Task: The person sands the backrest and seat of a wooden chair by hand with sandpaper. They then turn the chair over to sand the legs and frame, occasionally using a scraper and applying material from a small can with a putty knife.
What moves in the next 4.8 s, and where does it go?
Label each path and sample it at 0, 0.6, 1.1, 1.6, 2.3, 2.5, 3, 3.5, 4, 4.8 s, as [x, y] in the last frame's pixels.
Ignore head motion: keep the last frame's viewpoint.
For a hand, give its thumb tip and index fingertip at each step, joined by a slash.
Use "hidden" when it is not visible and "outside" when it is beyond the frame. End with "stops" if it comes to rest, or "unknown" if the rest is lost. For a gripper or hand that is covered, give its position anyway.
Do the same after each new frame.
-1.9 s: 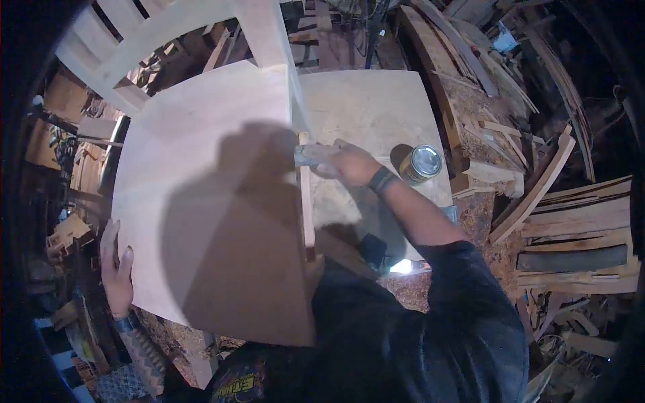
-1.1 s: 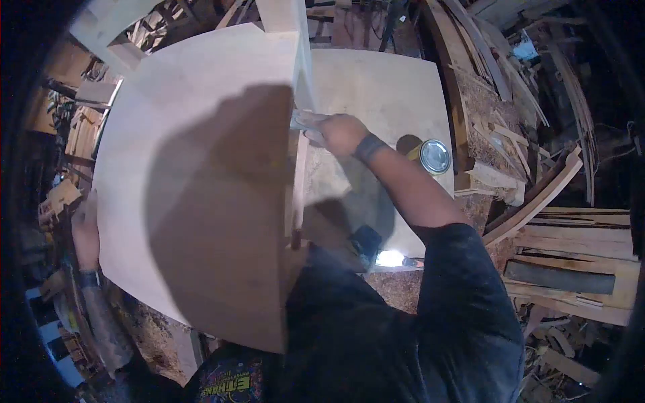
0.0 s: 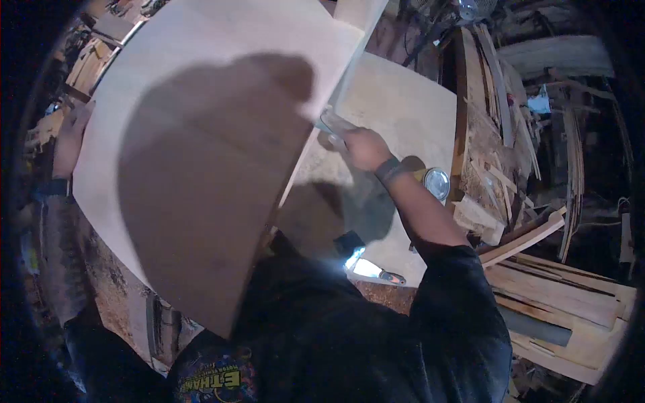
narrow folded sandpaper strip: [331, 124] [321, 139] [335, 122] [327, 128] [326, 131] [326, 120] [328, 129] [336, 128] [296, 217] [241, 250]
left hand: [84, 118]/[89, 103] [89, 108]/[93, 105] [88, 110]/[91, 101] [91, 114]/[94, 100] [91, 112]/[93, 100] [90, 114]/[97, 100] [86, 116]/[94, 97] [89, 115]/[96, 102] [92, 113]/[94, 97] [104, 105]/[105, 90]
right hand: [328, 136]/[327, 126] [314, 146]/[321, 144] [337, 147]/[341, 140] [328, 139]/[326, 119] [326, 146]/[322, 121] [327, 140]/[324, 118] [334, 146]/[329, 133] [340, 137]/[335, 129] [313, 222]/[299, 211] [246, 260]/[240, 249]

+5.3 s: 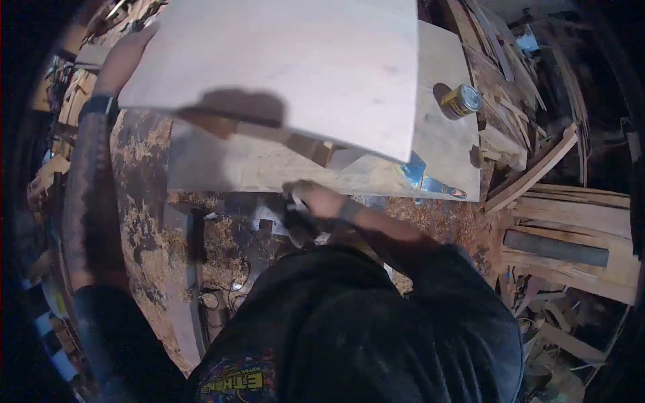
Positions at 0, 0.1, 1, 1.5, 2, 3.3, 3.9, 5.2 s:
unfinished wooden chair: [287, 65] [283, 71] [266, 81] [264, 87] [263, 95] [271, 77] [275, 68] [289, 65]
narrow folded sandpaper strip: [293, 193] [328, 202] [350, 135] [348, 135] hidden [364, 108] [376, 44] [385, 49]
left hand: [146, 41]/[152, 25] [146, 37]/[149, 30] [140, 37]/[146, 41] [138, 36]/[141, 41] [143, 38]/[147, 38] [137, 44]/[139, 40] [125, 59]/[135, 40] [134, 35]/[140, 41]
right hand: [301, 201]/[298, 193] [329, 209]/[325, 202] [347, 140]/[348, 136] [356, 150]/[349, 138] [342, 136]/[339, 125] [352, 118]/[353, 111] [366, 46]/[370, 43] [389, 52]/[378, 44]

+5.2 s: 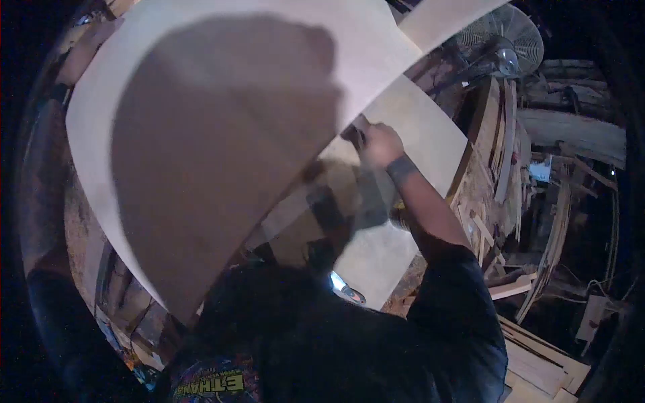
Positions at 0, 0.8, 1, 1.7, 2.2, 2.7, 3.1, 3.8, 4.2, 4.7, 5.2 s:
unfinished wooden chair: [227, 116] [229, 108] [229, 102] [229, 109] [224, 114] [220, 117] [220, 119] [208, 137] [199, 136] [194, 133] [198, 131]
narrow folded sandpaper strip: [357, 131] [324, 147] [321, 152] [316, 174] [294, 210] [335, 201] [362, 196] stops
wide gray sandpaper piece: [323, 211] [323, 211] [323, 211] [323, 211] [323, 211] [323, 211] [322, 199] [256, 205] [262, 204] [275, 205] [272, 229]
left hand: [115, 23]/[125, 23] [116, 26]/[125, 21] [115, 25]/[121, 20] [121, 27]/[123, 31] [88, 42]/[88, 35] [210, 192]/[213, 179] [247, 191]/[250, 178] [234, 216]/[236, 203] [227, 220]/[228, 208] [231, 229]/[229, 218] [231, 231]/[228, 220]
right hand: [359, 137]/[354, 122] [332, 146]/[336, 147] [325, 146]/[329, 148] [314, 170]/[320, 165] [297, 232]/[283, 213] [338, 210]/[343, 186] [320, 205]/[326, 184] [273, 206]/[255, 192] [282, 179]/[271, 168] [273, 211]/[259, 207] [258, 227]/[253, 222]

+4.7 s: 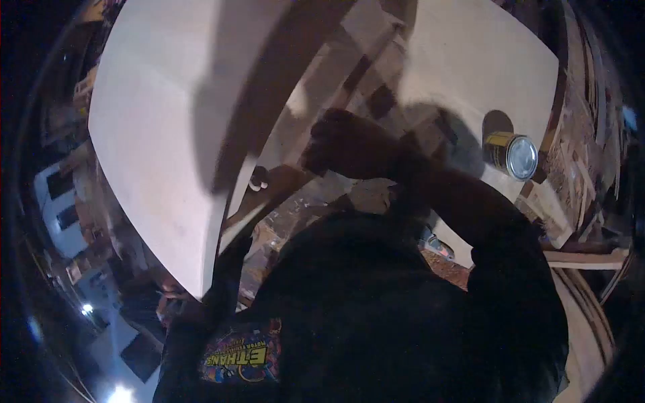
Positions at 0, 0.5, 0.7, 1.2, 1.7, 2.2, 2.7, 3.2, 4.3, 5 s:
unfinished wooden chair: [202, 111] [204, 107] [199, 105] [197, 107] [193, 106] [192, 104] [193, 101] [199, 85] [205, 68] [220, 45]
wide gray sandpaper piece: [315, 159] [324, 181] [320, 180] [319, 173] [310, 168] [311, 171] [328, 176] [338, 183] [304, 194] [326, 196]
left hand: [261, 198]/[262, 184] [264, 199]/[264, 186] [263, 197]/[262, 184] [260, 191]/[258, 178] [263, 191]/[259, 178] [265, 193]/[259, 181] [270, 194]/[261, 182] [272, 201]/[265, 183] [276, 206]/[282, 183] [278, 155]/[290, 130]
right hand: [327, 163]/[308, 161] [318, 181]/[311, 176] [315, 179]/[310, 174] [311, 185]/[306, 175] [313, 175]/[305, 169] [308, 184]/[305, 173] [318, 178]/[320, 164] [331, 188]/[337, 170] [282, 198]/[293, 181] [346, 198]/[334, 179]

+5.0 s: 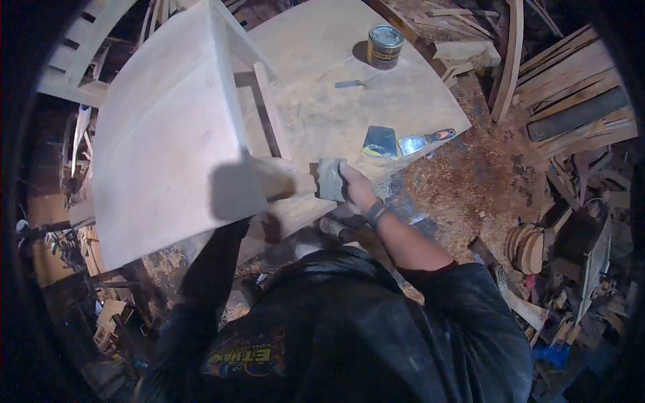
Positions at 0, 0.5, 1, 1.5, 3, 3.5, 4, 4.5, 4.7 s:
unfinished wooden chair: [181, 141] [179, 142] [179, 144] [184, 147] [203, 116] [155, 163] [180, 140] [177, 151] [177, 147]
wide gray sandpaper piece: [331, 179] [312, 182] [295, 186] [321, 186] [349, 152] [337, 169] [325, 213] [254, 218] [276, 201]
left hand: [264, 147]/[259, 136] [257, 149]/[254, 136] [254, 148]/[254, 135] [247, 159]/[249, 143] [320, 200]/[297, 193] [285, 221]/[269, 206] [160, 237]/[150, 235] [184, 227]/[174, 221] [196, 236]/[188, 231]
right hand: [341, 163]/[323, 165] [308, 186]/[303, 172] [298, 181]/[283, 166] [319, 176]/[309, 174] [338, 138]/[334, 147] [322, 162]/[324, 169] [313, 206]/[319, 210] [252, 220]/[249, 207] [275, 193]/[270, 183]

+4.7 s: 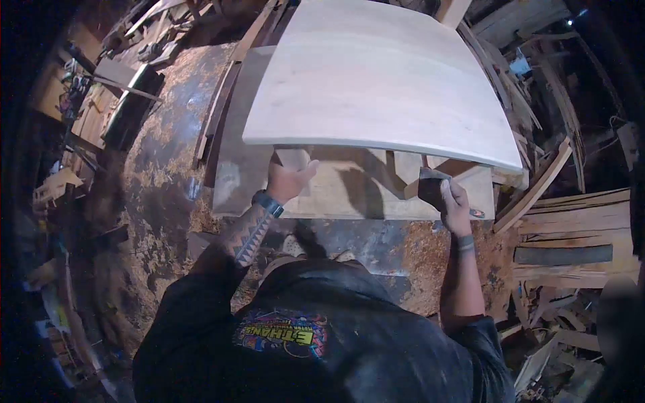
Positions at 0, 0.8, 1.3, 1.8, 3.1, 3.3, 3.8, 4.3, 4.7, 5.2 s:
unfinished wooden chair: [378, 96] [426, 97] [442, 117] [361, 87] [366, 119] [363, 119] [379, 121] [401, 134] [365, 118] [359, 115]
wide gray sandpaper piece: [433, 188] [330, 143] [277, 125] [274, 134] [302, 157] [296, 175] [286, 152] [302, 163] [310, 166] [306, 161]
left hand: [317, 167]/[308, 157] [294, 162]/[306, 147] [260, 123]/[267, 120] [272, 134]/[278, 131] [300, 161]/[308, 147] [290, 183]/[303, 164] [277, 152]/[284, 149] [291, 172]/[311, 160] [292, 178]/[314, 165] [295, 162]/[317, 160]
right hand: [445, 184]/[433, 176] [405, 188]/[408, 185] [437, 226]/[442, 230] [359, 92]/[410, 80] [370, 111]/[415, 90] [373, 109]/[414, 89] [380, 115]/[426, 101] [416, 133]/[446, 128] [374, 109]/[412, 86] [374, 107]/[410, 85]

